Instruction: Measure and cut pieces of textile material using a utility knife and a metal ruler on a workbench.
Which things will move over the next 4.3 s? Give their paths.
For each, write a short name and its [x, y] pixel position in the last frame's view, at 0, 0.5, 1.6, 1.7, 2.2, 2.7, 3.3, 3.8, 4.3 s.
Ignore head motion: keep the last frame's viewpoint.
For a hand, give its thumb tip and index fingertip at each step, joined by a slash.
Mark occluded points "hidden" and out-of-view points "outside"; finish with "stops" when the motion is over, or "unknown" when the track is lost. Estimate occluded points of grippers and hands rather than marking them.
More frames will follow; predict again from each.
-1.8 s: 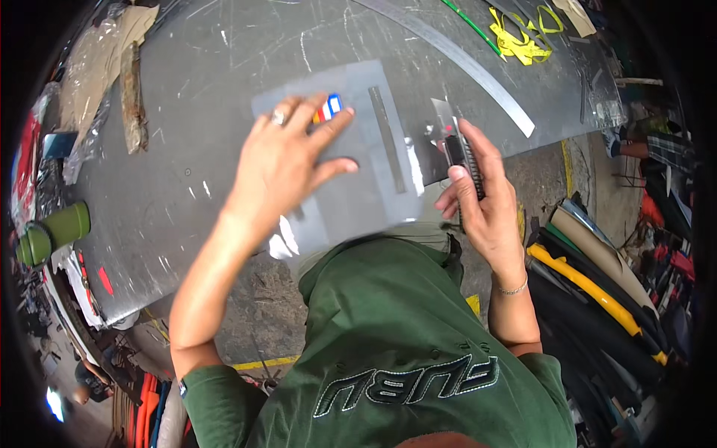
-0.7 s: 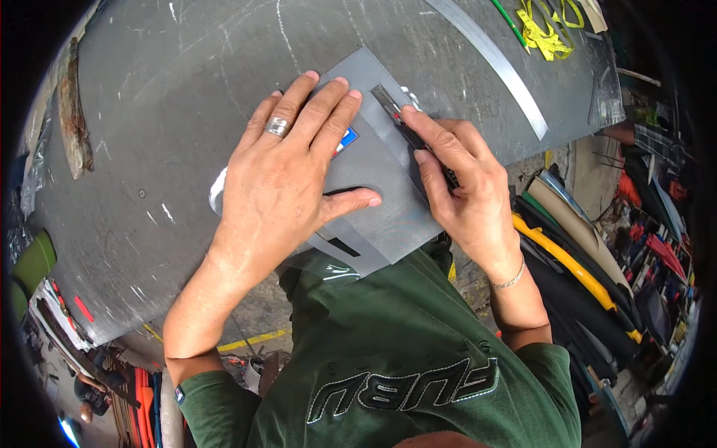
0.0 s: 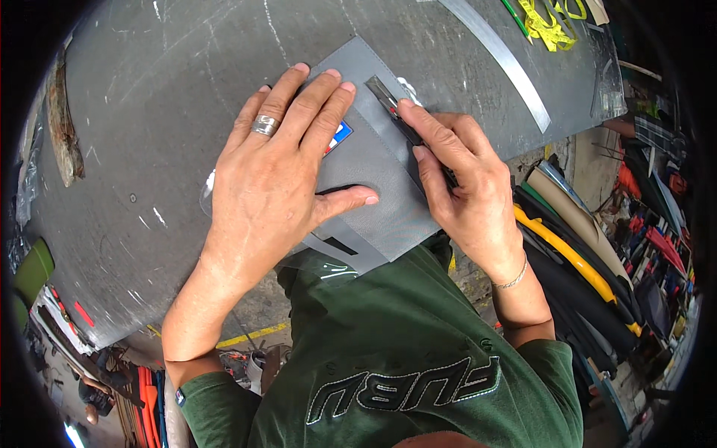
gray slotted fabric panel with flag patch: [342, 162] [341, 162] [343, 168] [339, 168] [279, 148] [295, 138] stops
utility knife: [410, 131] [411, 132] [412, 130] [413, 131] [460, 169] [426, 172] [424, 173] [422, 174] [415, 166]
left hand: [365, 202]/[353, 90] [363, 201]/[352, 90] [365, 192]/[355, 87] [370, 191]/[349, 84] [316, 126]/[297, 76] [339, 129]/[336, 83] [338, 141]/[335, 88] [342, 140]/[335, 89] [345, 137]/[332, 88]
right hand: [430, 156]/[406, 107] [431, 156]/[407, 111] [439, 153]/[405, 101] [441, 143]/[412, 97] [456, 178]/[458, 135] [439, 181]/[422, 143] [439, 181]/[419, 144] [439, 185]/[416, 148] [443, 190]/[411, 150]

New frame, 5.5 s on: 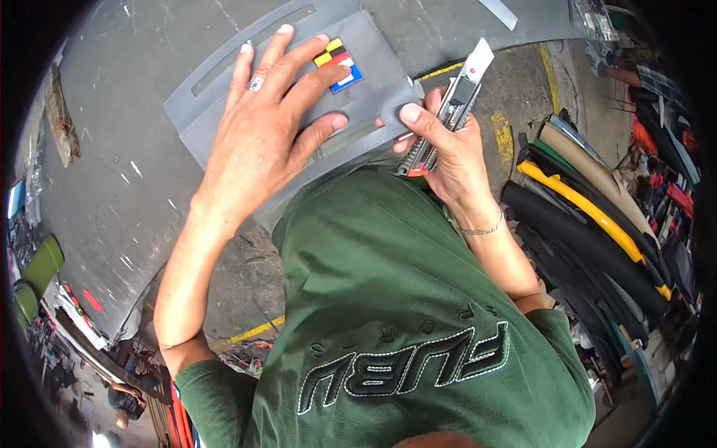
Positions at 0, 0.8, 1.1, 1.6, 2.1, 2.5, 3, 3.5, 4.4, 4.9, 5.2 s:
gray slotted fabric panel with flag patch: [294, 106] [289, 95] [289, 89] [266, 96] [278, 83] [255, 44] [242, 47] [286, 84] [288, 92] outside hidden
utility knife: [451, 108] [447, 89] [447, 79] [432, 11] outside outside stops
left hand: [337, 119]/[346, 73] [353, 125]/[349, 113] [250, 170]/[239, 170] [197, 186]/[183, 143] [218, 85]/[178, 46] [195, 97]/[147, 88] [277, 168]/[240, 106] [276, 182]/[285, 149] [190, 87]/[180, 58] [197, 123]/[189, 109] [200, 142]/[189, 132]
right hand: [412, 106]/[434, 115] [396, 94]/[419, 95] [396, 96]/[423, 93] [403, 25]/[432, 2] outside [615, 273]/[533, 240] unknown

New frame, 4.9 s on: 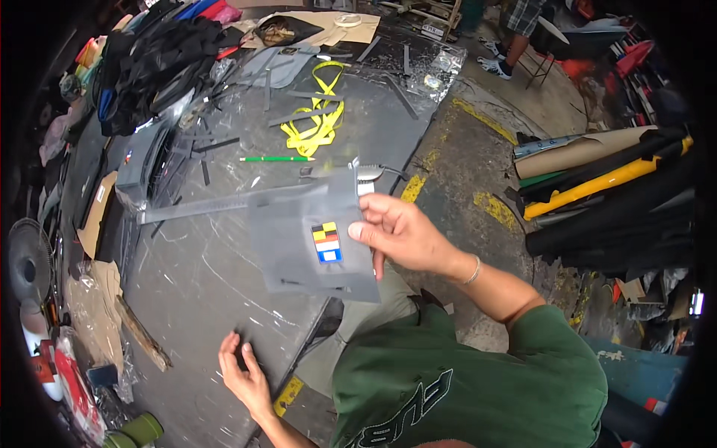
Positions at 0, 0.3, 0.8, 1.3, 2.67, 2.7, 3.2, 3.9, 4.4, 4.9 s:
gray slotted fabric panel with flag patch: [311, 235] [287, 74] [379, 44] [377, 54] stops
gray fabric panel with flag patch: [140, 159] [140, 159] [140, 159] [140, 159] [134, 156] [132, 154] [164, 224] [254, 321] [266, 308] [269, 309]
utility knife: [364, 172] [364, 172] [364, 172] [329, 178] [346, 182] [347, 182] [353, 181] [379, 236] [388, 245] [375, 301]
long metal ruler: [235, 205] [235, 205] [235, 205] [183, 218] [186, 212] [186, 212] [217, 223] [235, 295] [238, 327] [276, 310]
left hand: [248, 346]/[239, 339] [255, 356]/[246, 351] [264, 349]/[252, 344] [202, 272]/[199, 271] [144, 160]/[144, 166] [143, 161]/[143, 168] [154, 239]/[152, 257] [282, 322]/[239, 293] [281, 300]/[228, 275] [282, 295]/[226, 268]
right hand: [355, 230]/[348, 223] [351, 43]/[341, 31] [408, 46]/[433, 43] [346, 194]/[344, 173] [347, 193]/[351, 171] [346, 193]/[350, 172] [353, 188]/[356, 170] [381, 252]/[390, 232] [376, 264]/[388, 254] [372, 314]/[367, 307]

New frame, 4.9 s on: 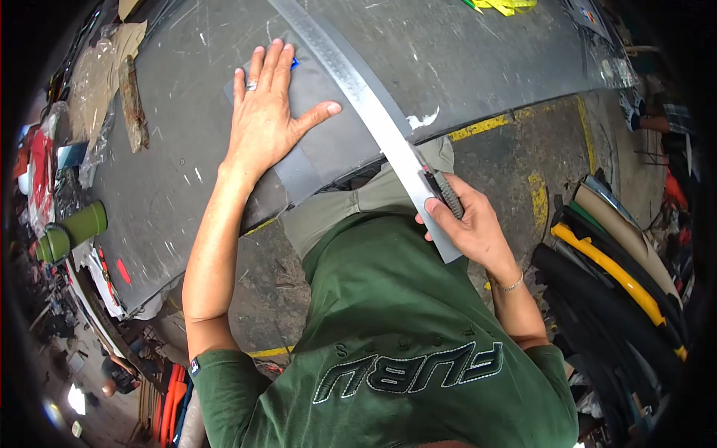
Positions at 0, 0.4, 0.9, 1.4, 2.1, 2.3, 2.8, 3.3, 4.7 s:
gray fabric panel with flag patch: [314, 118] [322, 116] [324, 108] [321, 102] [324, 103] [326, 104] [326, 104] [327, 103] [313, 95]
utility knife: [441, 188] [450, 177] [447, 163] [438, 152] [438, 145] [438, 143] [438, 143] [439, 142] [448, 154]
long metal ruler: [370, 110] [379, 122] [375, 117] [374, 117] [372, 117] [374, 117] [373, 117] [374, 118] [364, 100]
left hand: [340, 111]/[291, 46] [342, 101]/[292, 40] [349, 90]/[302, 34] [348, 96]/[308, 34] unknown
right hand: [431, 199]/[426, 187] [437, 190]/[437, 173] [427, 182]/[426, 177] [416, 164]/[417, 165] [418, 159]/[414, 162] [414, 156]/[412, 161] [414, 156]/[412, 163] [416, 156]/[413, 163] [421, 161]/[419, 169]

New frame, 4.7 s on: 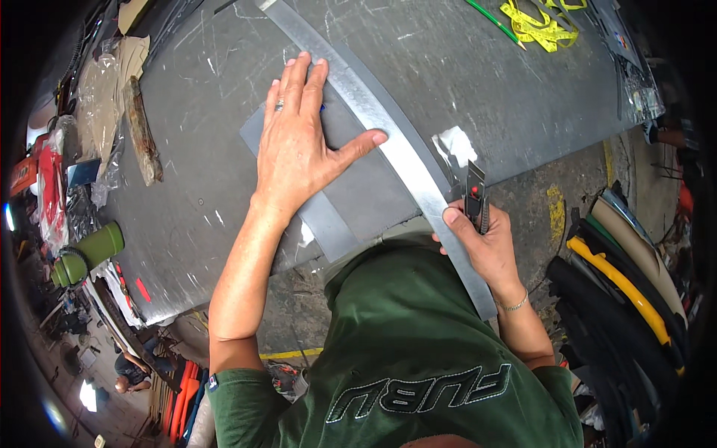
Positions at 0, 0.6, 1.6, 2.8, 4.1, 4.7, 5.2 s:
utility knife: [476, 202] [477, 202] [477, 200] [469, 184] [472, 184] [472, 183] [467, 171]
long metal ruler: [392, 143] [393, 143] [391, 142] [411, 173] [412, 172] [415, 172] [419, 176]
right hand: [450, 210]/[446, 214] [450, 213]/[447, 218] [449, 209]/[446, 215] [445, 202]/[439, 206] [445, 202]/[439, 207] [446, 200]/[440, 204] [444, 190]/[434, 195]

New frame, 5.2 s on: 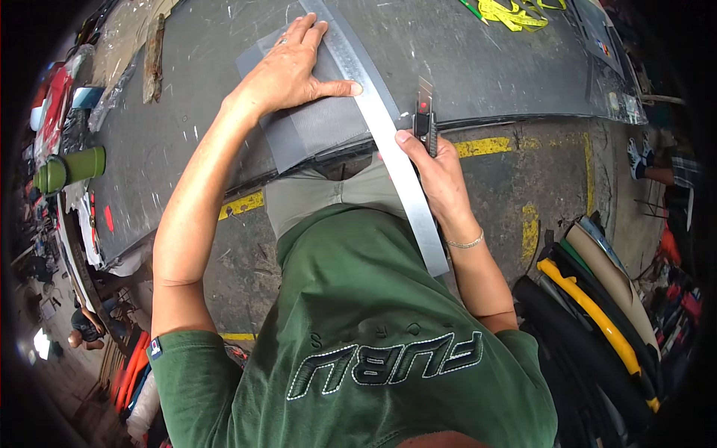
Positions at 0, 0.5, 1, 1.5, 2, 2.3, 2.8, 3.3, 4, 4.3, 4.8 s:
utility knife: [426, 121] [424, 119] [424, 120] [426, 121] [427, 124] [465, 143] [413, 76] [361, 40] [360, 39] [359, 39] [396, 99]
long metal ruler: [381, 123] [377, 119] [377, 119] [378, 121] [379, 122] [378, 123] [380, 113] [373, 102] [371, 99] [376, 103] [374, 108]
left hand: [355, 95]/[322, 22] [353, 96]/[322, 24] [357, 98]/[321, 26] [357, 99]/[321, 26] [356, 99]/[320, 24] [361, 99]/[322, 26] [370, 103]/[326, 26] [365, 102]/[332, 27] [368, 102]/[332, 27] [378, 102]/[337, 31] [362, 96]/[325, 25]
right hand: [401, 133]/[393, 141] [395, 136]/[391, 141] [395, 136]/[391, 143] [397, 138]/[393, 144] [405, 137]/[402, 143] [440, 139]/[442, 133] [420, 97]/[421, 55] [385, 61]/[371, 28] [384, 59]/[368, 26] [382, 58]/[366, 28] [421, 126]/[398, 76]

